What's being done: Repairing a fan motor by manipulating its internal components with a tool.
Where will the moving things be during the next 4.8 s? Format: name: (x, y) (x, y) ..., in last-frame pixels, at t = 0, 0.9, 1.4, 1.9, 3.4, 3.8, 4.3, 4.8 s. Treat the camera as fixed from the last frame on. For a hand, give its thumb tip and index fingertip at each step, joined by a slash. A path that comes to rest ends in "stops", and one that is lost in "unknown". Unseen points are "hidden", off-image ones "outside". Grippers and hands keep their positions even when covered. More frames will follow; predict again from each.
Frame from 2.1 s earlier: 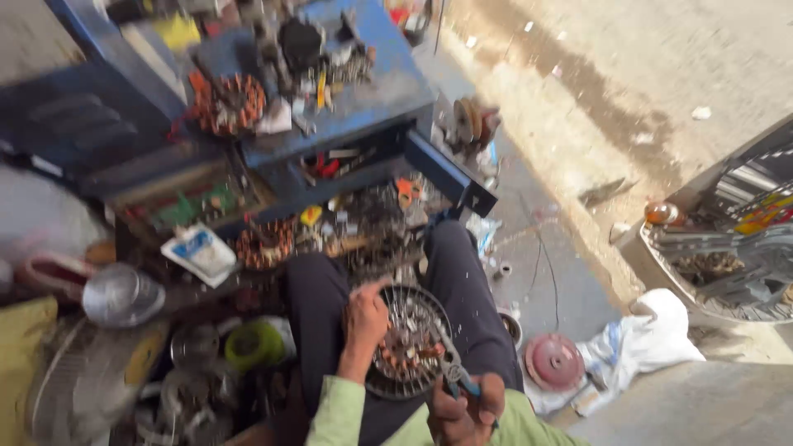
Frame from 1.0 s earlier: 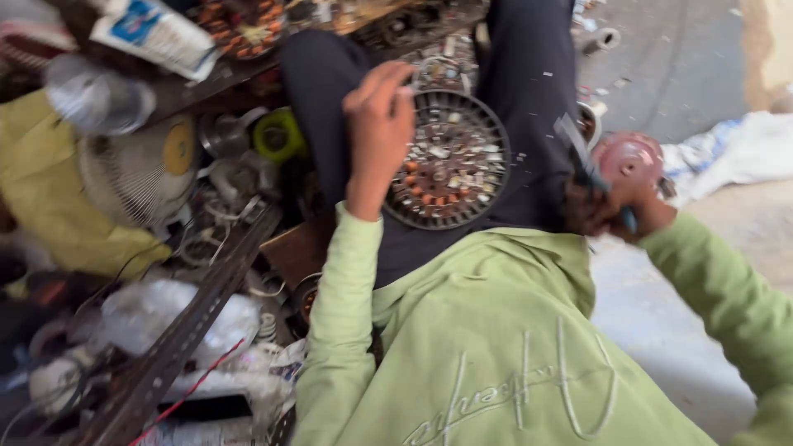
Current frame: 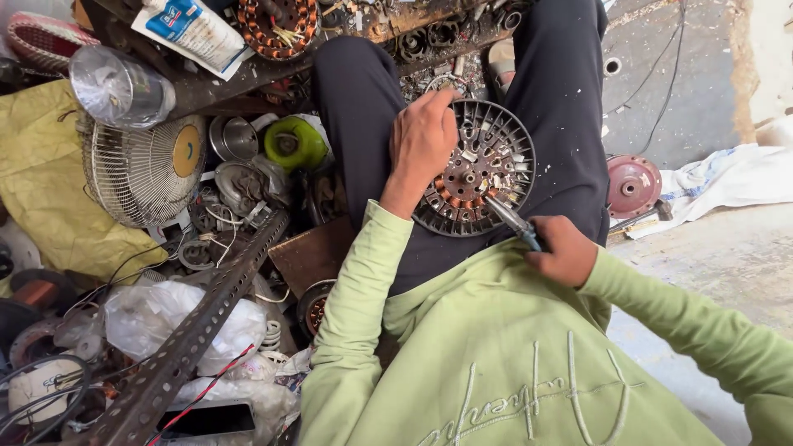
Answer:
blue-handled needle-nose pliers: (520, 227) (549, 184) (615, 201) (584, 183) (514, 199) (513, 211) (677, 143) (621, 205)
copper coil piece: (491, 195) (547, 151) hidden hidden hidden hidden hidden hidden
copper coil piece: hidden hidden hidden hidden (489, 172) (483, 163) (675, 79) hidden
left hand: (446, 103)/(456, 91) (443, 102)/(454, 89) (427, 106)/(442, 79) (431, 111)/(442, 86) (436, 106)/(456, 66) (435, 102)/(456, 66) (425, 111)/(441, 78) (445, 100)/(448, 79)
right hand: (530, 258)/(533, 242) (536, 217)/(540, 196) (607, 198)/(616, 203) (584, 225)/(570, 206) (529, 225)/(530, 209) (535, 246)/(515, 235) (683, 203)/(657, 191) (623, 214)/(621, 214)

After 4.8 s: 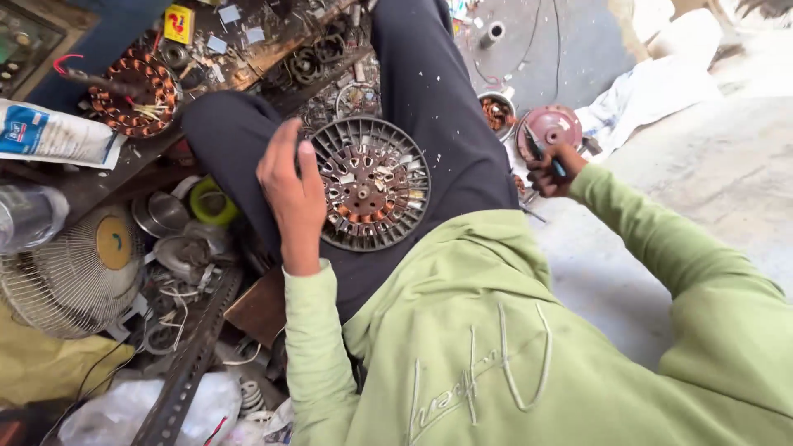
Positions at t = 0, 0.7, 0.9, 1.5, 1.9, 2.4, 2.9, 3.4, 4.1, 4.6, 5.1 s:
blue-handled needle-nose pliers: (545, 156) (445, 238) (445, 233) (429, 223) (429, 216) (426, 221) (481, 160) (531, 157) (439, 235) (432, 224) (418, 220)
round metal fan stator with shaft: (365, 190) (359, 194) (359, 195) (358, 190) (359, 196) (361, 191) (357, 190) (347, 191) (354, 194) stops
black ribbed round motor cover: (364, 183) (357, 189) (355, 190) (355, 187) (359, 196) (361, 190) (359, 191) (345, 190) (351, 193) stops
copper coil piece: hidden (391, 206) (391, 206) (390, 198) (394, 196) (402, 198) (446, 119) hidden hidden hidden hidden
left hand: (307, 143)/(302, 122) (307, 130)/(305, 111) (307, 131)/(305, 112) (298, 140)/(301, 120) (302, 145)/(301, 125) (302, 143)/(304, 122) (300, 143)/(303, 123) (286, 154)/(288, 130) (292, 137)/(292, 117) (297, 142)/(300, 125) (297, 140)/(294, 118)
right hand: (549, 164)/(549, 163) (477, 265)/(458, 256) (472, 258)/(460, 248) (440, 248)/(435, 223) (440, 241)/(441, 227) (433, 244)/(435, 209) (502, 222)/(485, 199) (526, 162)/(533, 164) (465, 260)/(449, 253) (440, 250)/(437, 215) (428, 247)/(426, 210)

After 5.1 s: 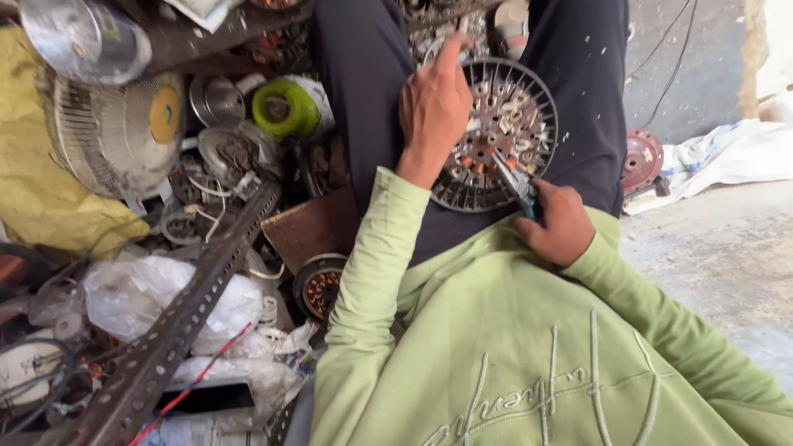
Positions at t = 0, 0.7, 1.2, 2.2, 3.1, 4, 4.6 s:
blue-handled needle-nose pliers: (522, 192) (668, 155) (649, 150) (510, 209) (513, 203) (633, 175) (633, 184)
round metal fan stator with shaft: (489, 139) (493, 142) (491, 135) (485, 149) (484, 146) (477, 151) (470, 142)
copper coil piece: (508, 162) (659, 119) hidden hidden hidden hidden hidden
copper coil piece: hidden hidden hidden (496, 174) (500, 171) (612, 140) hidden
left hand: (455, 61)/(463, 37) (450, 65)/(459, 45) (439, 65)/(448, 31) (449, 58)/(461, 20) (448, 65)/(459, 24) (440, 71)/(451, 44) (416, 84)/(422, 48)
right hand: (522, 221)/(534, 185) (665, 178)/(659, 170) (656, 172)/(648, 164) (510, 240)/(515, 222) (513, 223)/(531, 199) (661, 216)/(630, 197) (628, 193)/(629, 197)

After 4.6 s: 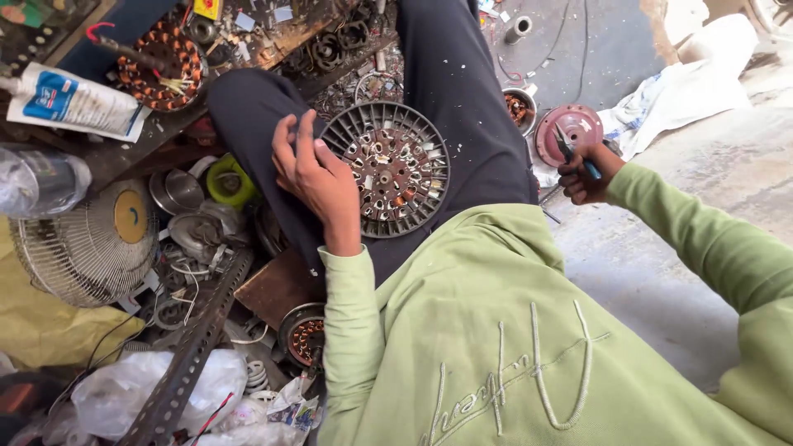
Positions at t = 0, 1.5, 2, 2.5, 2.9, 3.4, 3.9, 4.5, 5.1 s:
blue-handled needle-nose pliers: (575, 155) (474, 223) (466, 215) (456, 200) (455, 202) (456, 200) (583, 145) (502, 190) (467, 214)
black ribbed round motor cover: (383, 170) (388, 166) (381, 165) (382, 170) (379, 171) (379, 172) (371, 178) (371, 171) (364, 172)
copper coil piece: hidden (418, 190) (425, 181) (418, 168) (426, 176) (411, 175) (557, 118) hidden hidden
left hand: (317, 144)/(310, 114) (350, 100)/(350, 87) (345, 99)/(338, 73) (340, 101)/(332, 71) (338, 102)/(334, 76) (335, 103)/(331, 76) (332, 115)/(331, 96) (321, 129)/(320, 108) (333, 134)/(332, 105)
right hand: (573, 165)/(577, 168) (490, 244)/(484, 237) (472, 236)/(469, 232) (466, 227)/(462, 222) (476, 235)/(467, 207) (493, 239)/(477, 218) (604, 165)/(586, 157) (549, 221)/(511, 211) (502, 246)/(474, 233)

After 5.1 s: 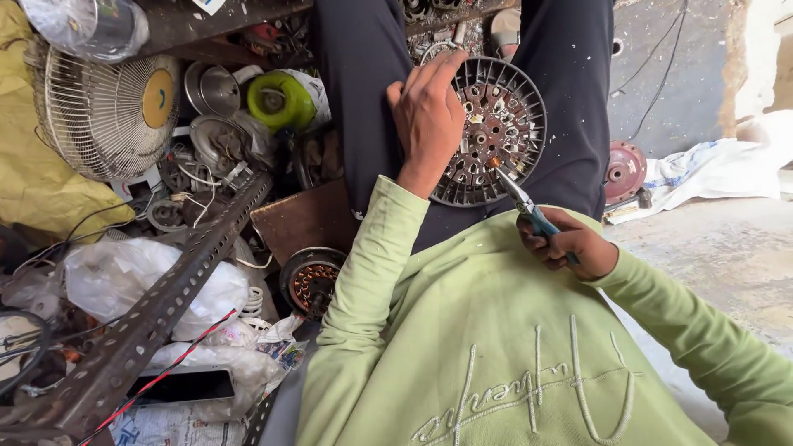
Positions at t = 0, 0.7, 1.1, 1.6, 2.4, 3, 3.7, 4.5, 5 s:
blue-handled needle-nose pliers: (533, 213) (534, 216) (531, 210) (517, 203) (579, 170) (629, 183) (601, 123) (545, 10) outside
round metal fan stator with shaft: (481, 136) (482, 140) (484, 140) (484, 140) (484, 138) (483, 139) (499, 134) (488, 129) (496, 123)
copper coil piece: (494, 162) (494, 164) (496, 164) (497, 160) (578, 112) hidden hidden hidden hidden
left hand: (443, 83)/(459, 52) (446, 81)/(461, 56) (446, 80)/(462, 56) (446, 84)/(465, 54) (438, 89)/(461, 56) (487, 197)/(484, 83) (515, 163)/(497, 104) (456, 124)/(459, 107) (469, 88)/(486, 64)
right hand: (558, 255)/(532, 234) (564, 257)/(535, 237) (560, 256)/(534, 234) (529, 236)/(530, 191) (564, 211)/(581, 166) (630, 197)/(620, 194) (573, 157)/(583, 115) outside (488, 116)/(513, 90)

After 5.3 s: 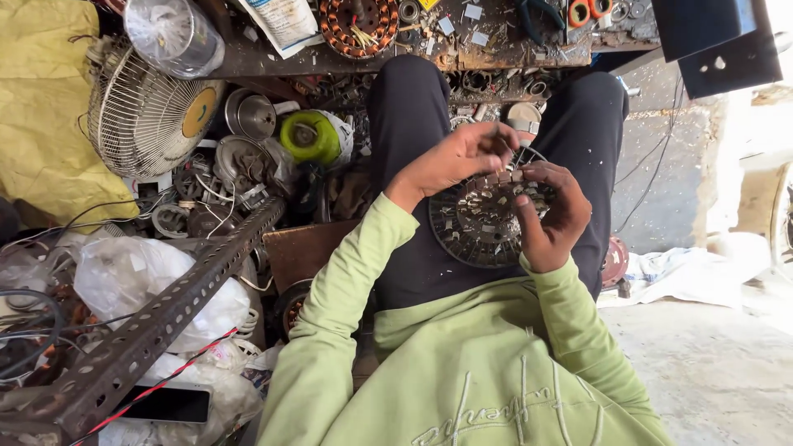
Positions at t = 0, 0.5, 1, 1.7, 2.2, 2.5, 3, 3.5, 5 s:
left hand: (500, 172)/(514, 152) (493, 166)/(510, 154) (487, 185)/(509, 154) (505, 165)/(519, 149) (506, 183)/(531, 160) (499, 177)/(523, 160) (457, 139)/(466, 124) (495, 174)/(508, 161) (477, 182)/(499, 169)
right hand: (517, 195)/(530, 175) (515, 187)/(530, 168) (504, 198)/(512, 173) (516, 190)/(531, 173) (510, 192)/(524, 179) (511, 194)/(526, 181) (518, 192)/(535, 172) (511, 190)/(532, 177) (524, 195)/(534, 170)

